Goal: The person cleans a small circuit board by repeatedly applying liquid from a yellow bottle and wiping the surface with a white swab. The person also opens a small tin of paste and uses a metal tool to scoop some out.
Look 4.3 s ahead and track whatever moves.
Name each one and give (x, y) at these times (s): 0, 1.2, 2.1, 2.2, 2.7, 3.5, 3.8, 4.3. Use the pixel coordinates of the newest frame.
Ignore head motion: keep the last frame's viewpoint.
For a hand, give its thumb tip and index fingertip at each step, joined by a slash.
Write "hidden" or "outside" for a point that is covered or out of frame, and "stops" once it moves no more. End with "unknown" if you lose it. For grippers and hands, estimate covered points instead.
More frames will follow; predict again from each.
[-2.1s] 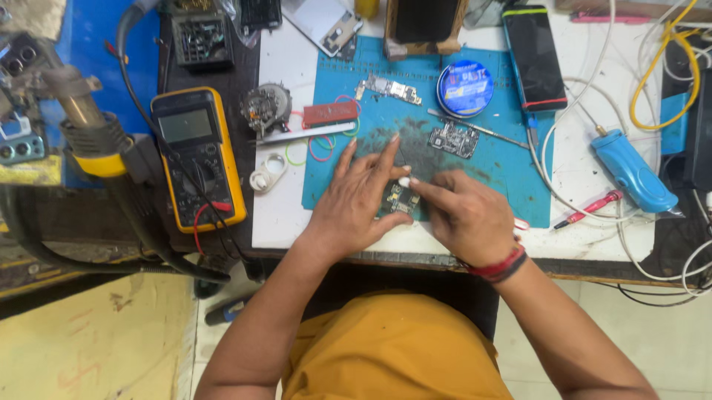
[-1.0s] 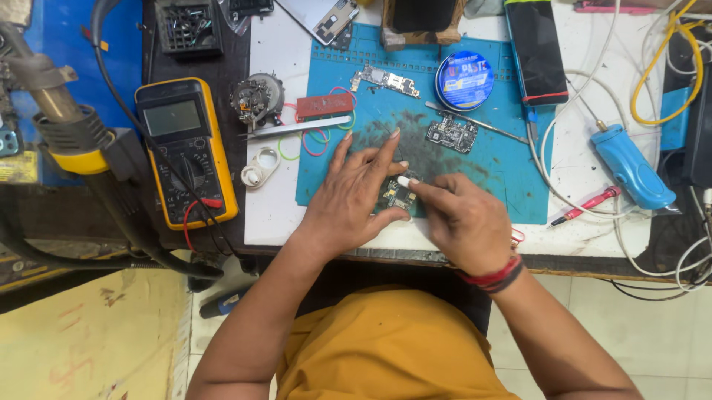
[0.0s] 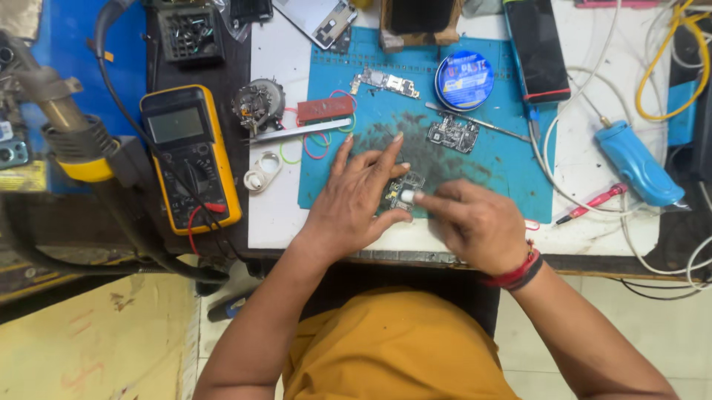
white-tipped cleaning brush with red and white handle: (409, 197) (410, 194) (432, 188) (426, 184) (398, 196) (414, 187) (428, 165) (425, 170)
left hand: (409, 219)/(395, 129) (407, 219)/(390, 130) (400, 210)/(392, 134) (396, 205)/(393, 140) (395, 202)/(392, 136) (394, 202)/(388, 137) (386, 194)/(396, 139) (365, 1)/outside
right hand: (434, 214)/(416, 191) (425, 216)/(408, 192) (449, 206)/(442, 189) (442, 201)/(436, 185) (421, 215)/(406, 200) (437, 203)/(420, 187) (443, 184)/(435, 166) (436, 185)/(435, 170)

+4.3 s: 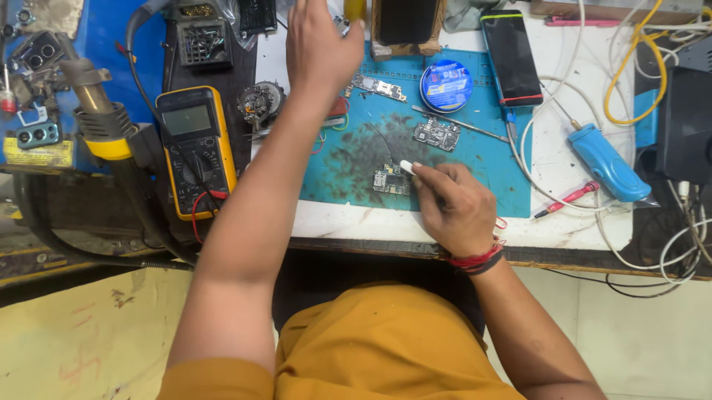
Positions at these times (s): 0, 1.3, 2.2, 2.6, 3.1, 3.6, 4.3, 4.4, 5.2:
small green circuit board with black wire: (392, 180) (392, 180) (392, 180) (393, 163) (388, 167) (387, 176) (386, 187) stops
white-tipped cleaning brush with red and white handle: (408, 168) (406, 167) (390, 181) (391, 173) (402, 166) (409, 171) (383, 189) (391, 191) (405, 181)
yellow squeeze bottle: (355, 9) (336, 167) (317, 149) (316, 140) (328, 149) stops
left hand: (357, 20)/outside (314, 169)/(333, 153) (334, 161)/(315, 133) (334, 152)/(313, 122) (341, 158)/(319, 126) (384, 207)/(373, 153) (389, 213)/(385, 152) stops
right hand: (418, 182)/(417, 167) (417, 180)/(417, 168) (406, 196)/(400, 183) (406, 184)/(402, 175) (413, 173)/(410, 162) (425, 187)/(421, 174) (407, 204)/(398, 188) (410, 206)/(397, 189) (417, 192)/(399, 179)

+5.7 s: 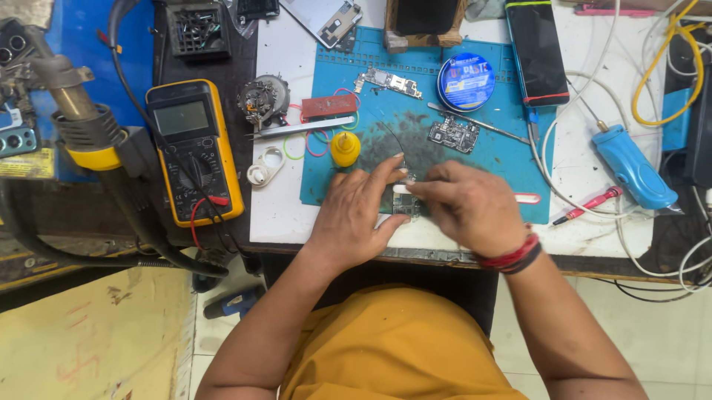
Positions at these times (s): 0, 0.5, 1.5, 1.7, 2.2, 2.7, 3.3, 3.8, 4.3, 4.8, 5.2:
white-tipped cleaning brush with red and white handle: (402, 189) (410, 196) (407, 207) (420, 206) (417, 198) (423, 175) (418, 197) (408, 184) (428, 212) (441, 197) (433, 184)
left hand: (408, 219)/(400, 154) (407, 221)/(399, 156) (409, 221)/(404, 163) (409, 219)/(404, 162) (410, 219)/(406, 163) (409, 218)/(403, 161) (413, 220)/(394, 168) (414, 225)/(397, 176) (418, 219)/(394, 174) (393, 200)/(352, 174) (366, 161)/(346, 130)
right hand: (438, 201)/(419, 188) (432, 213)/(420, 193) (432, 216)/(419, 201) (432, 216)/(419, 206) (441, 208)/(430, 198) (442, 190)/(432, 176) (430, 212)/(419, 195) (432, 214)/(422, 194) (449, 227)/(437, 213) (452, 211)/(455, 196) (422, 209)/(438, 173)

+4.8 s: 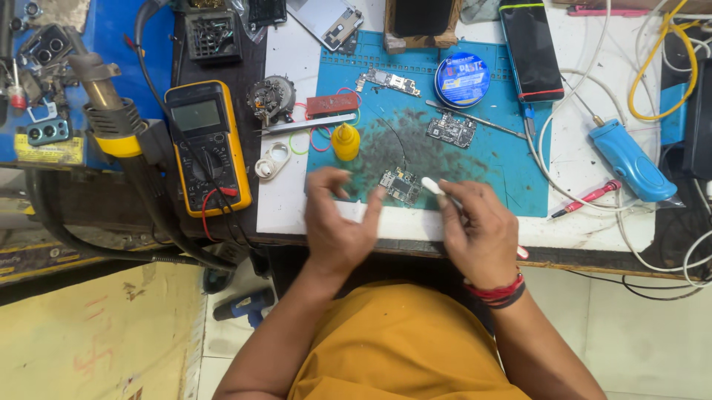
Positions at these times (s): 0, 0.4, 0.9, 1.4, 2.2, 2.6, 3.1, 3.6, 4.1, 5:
white-tipped cleaning brush with red and white handle: (432, 186) (423, 172) (440, 159) (441, 160) (440, 161) (404, 185) (402, 183) (403, 185) (401, 179) (401, 178)
yellow squeeze bottle: (346, 142) (347, 143) (343, 149) (345, 153) (344, 146) (347, 123) (376, 117) (385, 115) stops
left hand: (386, 189)/(347, 164) (361, 153)/(342, 123) (327, 150)/(341, 132) (327, 150)/(341, 136) (331, 153)/(339, 125) (362, 139)/(344, 108) (389, 133)/(370, 97) (387, 178)/(379, 139) (388, 195)/(387, 154) (388, 195)/(386, 156)
right hand: (443, 199)/(445, 184) (414, 197)/(427, 161) (448, 174)/(449, 152) (447, 177)/(450, 152) (448, 176)/(450, 154) (425, 202)/(414, 186) (421, 196)/(412, 186) (419, 195)/(411, 185) (419, 191)/(413, 182) (420, 186)/(412, 177)

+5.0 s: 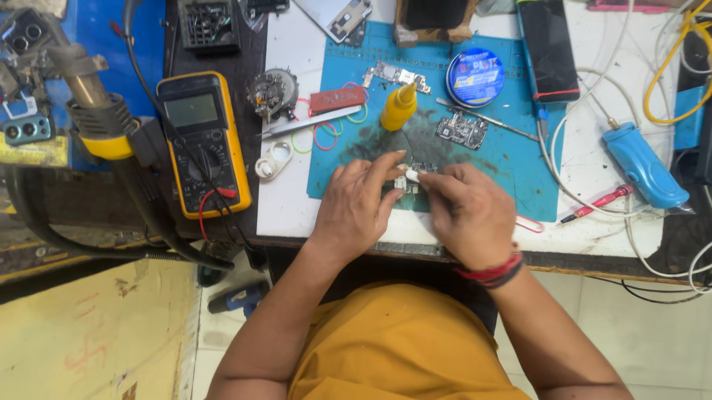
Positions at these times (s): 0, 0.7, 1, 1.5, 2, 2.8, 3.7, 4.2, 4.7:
white-tipped cleaning brush with red and white handle: (414, 176) (428, 176) (437, 181) (422, 181) (423, 192) (408, 186) (407, 190) (433, 189) (425, 194)
left hand: (398, 192)/(399, 151) (394, 193)/(400, 152) (420, 209)/(399, 154) (420, 204)/(408, 155) (420, 201)/(408, 155) (421, 204)/(409, 158) (416, 207)/(408, 162) (420, 207)/(411, 163) (421, 204)/(414, 158)
right hand: (433, 185)/(426, 175) (444, 187)/(443, 177) (451, 191)/(453, 180) (447, 190)/(442, 182) (437, 199)/(429, 192) (442, 196)/(426, 186) (440, 196)/(422, 183) (456, 201)/(437, 190) (458, 203)/(441, 190)

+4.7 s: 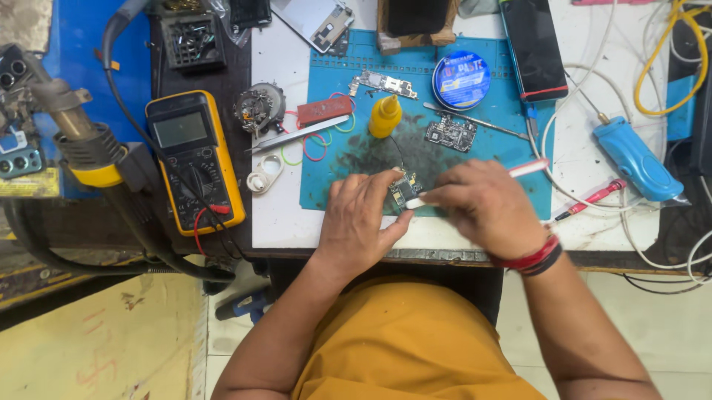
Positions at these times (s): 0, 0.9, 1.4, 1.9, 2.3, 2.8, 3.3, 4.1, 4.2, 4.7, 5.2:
white-tipped cleaning brush with red and white handle: (415, 203) (410, 195) (422, 193) (411, 204) (420, 208) (411, 207) (450, 183) (408, 179) (411, 184) (408, 179) (419, 191)
left hand: (411, 214)/(400, 170) (405, 219)/(401, 169) (406, 220)/(399, 172) (408, 217)/(400, 169) (407, 219)/(399, 172) (405, 219)/(400, 174) (406, 218)/(413, 177) (410, 214)/(404, 192) (411, 213)/(405, 189) stops
right hand: (448, 211)/(430, 200) (443, 201)/(429, 191) (439, 206)/(424, 195) (443, 217)/(430, 203) (439, 221)/(429, 208) (434, 216)/(420, 203) (464, 195)/(466, 185) (427, 206)/(417, 186) (427, 209)/(417, 193) (424, 198)/(415, 181) (426, 204)/(418, 189)

